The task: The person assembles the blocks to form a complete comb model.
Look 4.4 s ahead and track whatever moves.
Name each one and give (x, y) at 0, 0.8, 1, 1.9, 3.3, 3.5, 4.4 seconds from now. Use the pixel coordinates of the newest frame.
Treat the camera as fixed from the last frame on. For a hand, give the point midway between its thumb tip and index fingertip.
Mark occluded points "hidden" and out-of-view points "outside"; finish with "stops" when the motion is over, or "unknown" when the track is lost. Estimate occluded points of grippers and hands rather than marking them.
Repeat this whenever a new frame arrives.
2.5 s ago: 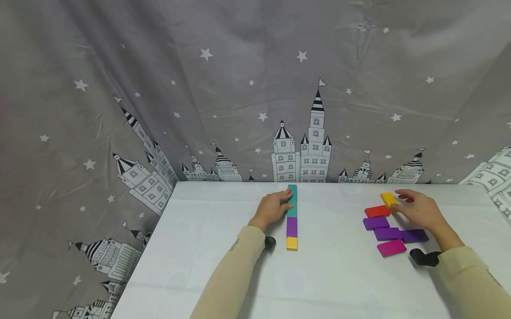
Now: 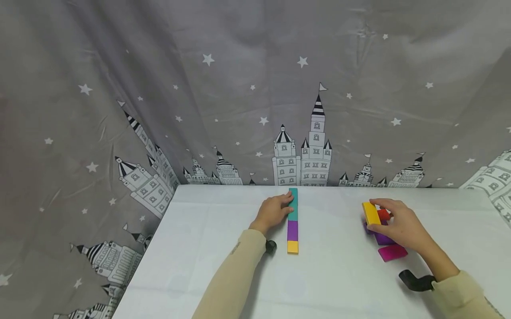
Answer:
yellow block: (371, 214) (339, 233) (334, 238) (311, 255) (296, 272) (297, 273) (292, 266)
right hand: (358, 214) (327, 233) (321, 237) (298, 255) (284, 273) (288, 273) (285, 268)

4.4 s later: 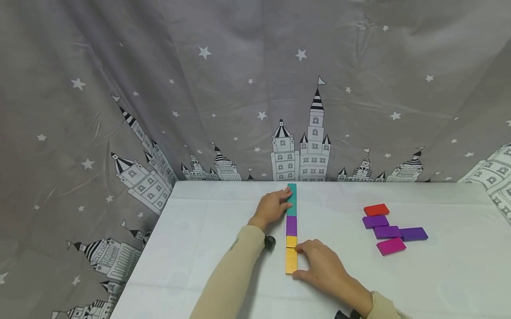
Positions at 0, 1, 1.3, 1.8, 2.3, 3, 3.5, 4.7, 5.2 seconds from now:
magenta block: (391, 246) (391, 246) (391, 246) (391, 246) (391, 246) (391, 246) (391, 252) (380, 250) (357, 255)
right hand: (284, 264) (305, 246) (328, 236) (367, 236) (380, 241) (382, 245) (383, 251) (368, 250) (345, 256)

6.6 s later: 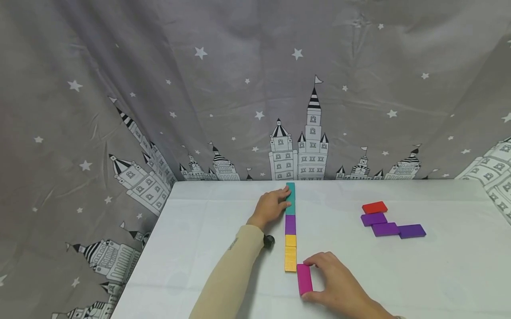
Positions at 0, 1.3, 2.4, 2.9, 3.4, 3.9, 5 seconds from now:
magenta block: (304, 279) (294, 291) (291, 286) stops
right hand: (291, 281) (287, 295) (287, 277) (320, 236) (351, 209) (362, 200) (372, 204)

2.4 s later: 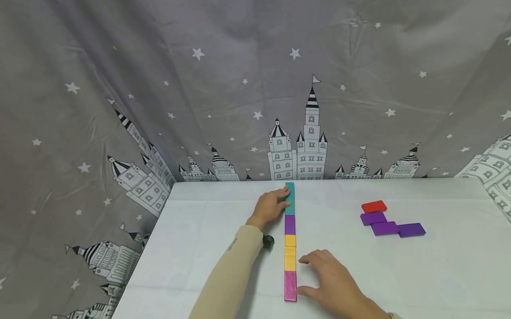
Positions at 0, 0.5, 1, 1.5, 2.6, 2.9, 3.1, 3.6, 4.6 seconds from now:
red block: (374, 206) (374, 206) (374, 206) (374, 206) (373, 205) (374, 205) (373, 205) (374, 203) (342, 192)
right hand: (287, 277) (319, 236) (350, 208) (361, 199) (371, 203) (371, 205) (372, 205) (371, 205) (340, 193)

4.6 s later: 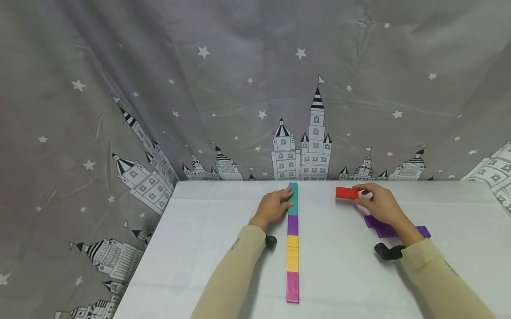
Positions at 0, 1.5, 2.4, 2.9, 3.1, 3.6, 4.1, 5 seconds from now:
red block: (347, 193) (310, 188) stops
right hand: (344, 194) (306, 187) (303, 186) (305, 186) (309, 182) (329, 177) (350, 186) (374, 211)

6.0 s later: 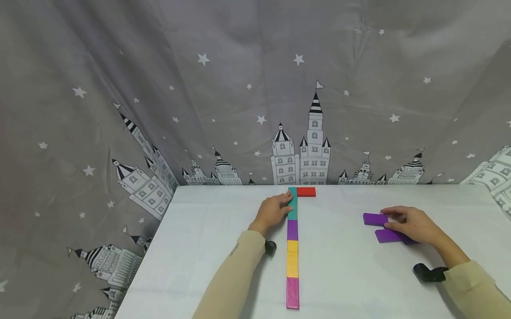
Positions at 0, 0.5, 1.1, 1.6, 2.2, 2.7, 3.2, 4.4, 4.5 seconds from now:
purple block: (375, 219) (375, 219) (370, 214) (359, 206) (341, 203) (328, 203) (318, 204) (309, 205) (309, 205)
right hand: (372, 218) (371, 220) (366, 214) (355, 206) (338, 203) (324, 203) (313, 204) (305, 202) (304, 203)

